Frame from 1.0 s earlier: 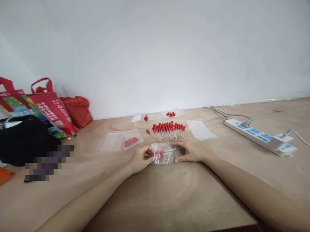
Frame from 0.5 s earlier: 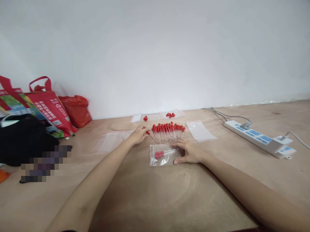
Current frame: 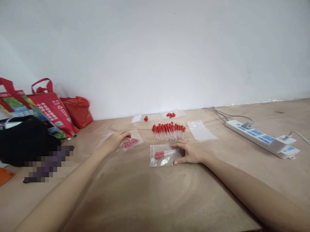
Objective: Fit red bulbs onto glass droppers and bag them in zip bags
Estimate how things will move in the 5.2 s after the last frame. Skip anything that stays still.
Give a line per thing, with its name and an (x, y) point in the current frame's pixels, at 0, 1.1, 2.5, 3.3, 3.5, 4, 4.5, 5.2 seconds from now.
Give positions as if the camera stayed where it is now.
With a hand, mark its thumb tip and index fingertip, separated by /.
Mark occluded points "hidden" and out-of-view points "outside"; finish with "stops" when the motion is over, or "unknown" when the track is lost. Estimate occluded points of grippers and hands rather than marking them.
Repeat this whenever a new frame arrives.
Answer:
glass dropper with red bulb: (132, 139) (162, 152) hidden hidden hidden hidden hidden hidden
glass dropper with red bulb: hidden hidden (142, 134) (154, 155) (159, 157) (165, 154) (165, 154) hidden
glass dropper with red bulb: hidden hidden hidden hidden hidden hidden (153, 133) (143, 151)
left hand: (129, 137)/(130, 138) (157, 151)/(153, 151) (137, 125)/(137, 125) (149, 156)/(144, 154) (152, 160)/(151, 157) (153, 151)/(152, 151) (154, 125)/(152, 124) (137, 143)/(133, 141)

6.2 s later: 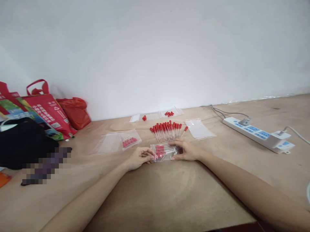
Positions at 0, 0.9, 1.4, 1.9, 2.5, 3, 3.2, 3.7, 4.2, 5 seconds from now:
clear zip bag: (165, 153) (165, 152) (163, 155) (161, 156) (133, 136) stops
clear zip bag: (111, 142) (111, 142) (111, 142) (111, 142) (111, 142) (112, 141) (112, 140) (158, 151) (154, 156) (153, 156)
left hand: (156, 157)/(155, 157) (155, 152)/(150, 157) (152, 148)/(147, 149) (154, 151)/(155, 142) (133, 138)/(134, 133) (119, 141)/(111, 142) (116, 143)/(115, 146) (150, 154)/(156, 148) (157, 165)/(159, 152) (166, 148)/(162, 156)
right hand: (173, 161)/(169, 146) (173, 161)/(168, 146) (172, 166)/(166, 148) (172, 168)/(165, 149) (172, 166)/(165, 148) (172, 166)/(165, 149) (172, 167)/(165, 149) (172, 167)/(165, 150) (172, 165)/(166, 148) (168, 157)/(163, 144)

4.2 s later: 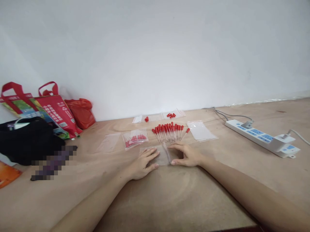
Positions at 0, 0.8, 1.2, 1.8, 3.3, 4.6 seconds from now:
left hand: (158, 165)/(161, 153) (167, 149)/(164, 156) (166, 153)/(164, 156) (165, 154)/(165, 157) (165, 148)/(164, 152) (156, 161)/(156, 149)
right hand: (173, 166)/(167, 149) (169, 158)/(164, 144) (167, 160)/(164, 153) (166, 177)/(165, 166) (167, 173)/(169, 165) (185, 130)/(185, 127)

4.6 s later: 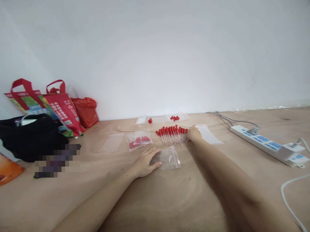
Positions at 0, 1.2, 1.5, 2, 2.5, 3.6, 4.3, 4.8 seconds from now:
glass dropper with red bulb: (188, 137) (166, 155) (164, 157) stops
glass dropper with red bulb: hidden (185, 136) (185, 136) (185, 136) (188, 129) (165, 154) stops
left hand: (161, 163)/(161, 151) (161, 163)/(162, 151) (161, 163)/(161, 155) (158, 162)/(158, 160) (158, 164)/(159, 160) (159, 164)/(161, 153) (159, 165)/(161, 156) (159, 165)/(161, 156)
right hand: (189, 133)/(190, 130) (171, 154)/(175, 153) (173, 153)/(171, 153) (185, 133)/(186, 132) (186, 128)/(186, 127) (174, 153)/(169, 154) (178, 133)/(181, 134) (188, 130)/(190, 128)

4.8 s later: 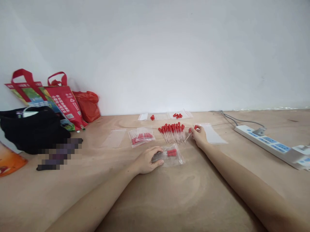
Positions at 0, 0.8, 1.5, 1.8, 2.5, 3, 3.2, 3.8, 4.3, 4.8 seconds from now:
glass dropper with red bulb: (189, 135) (184, 143) (172, 150) (170, 153) hidden hidden hidden hidden hidden hidden
glass dropper with red bulb: hidden (189, 133) (189, 133) (189, 133) (190, 134) (192, 135) (192, 137) (184, 141) (173, 149) (170, 152)
left hand: (162, 162)/(164, 153) (162, 161)/(165, 152) (163, 161)/(164, 150) (163, 161)/(164, 150) (162, 161)/(160, 156) (163, 160)/(159, 158) (163, 162)/(163, 155) (163, 162)/(164, 151) stops
right hand: (191, 127)/(193, 126) (190, 135)/(189, 136) (177, 148)/(179, 147) (175, 150)/(178, 152) (187, 131)/(190, 130) (191, 132)/(189, 130) (192, 131)/(190, 132) (185, 136)/(189, 132) (175, 147)/(177, 145) (174, 150)/(173, 148)

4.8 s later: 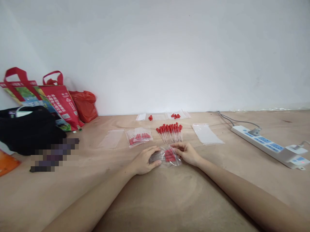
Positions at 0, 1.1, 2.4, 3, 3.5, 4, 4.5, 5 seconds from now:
glass dropper with red bulb: (181, 132) (180, 135) (188, 146) (193, 147) (189, 152) (188, 151) (191, 151) (186, 152)
right hand: (171, 150)/(170, 148) (174, 137)/(177, 138) (186, 142)/(188, 145) (193, 149)/(196, 151) (188, 155)/(190, 157) (187, 153)/(190, 155) (189, 154)/(192, 156) (184, 154)/(187, 157)

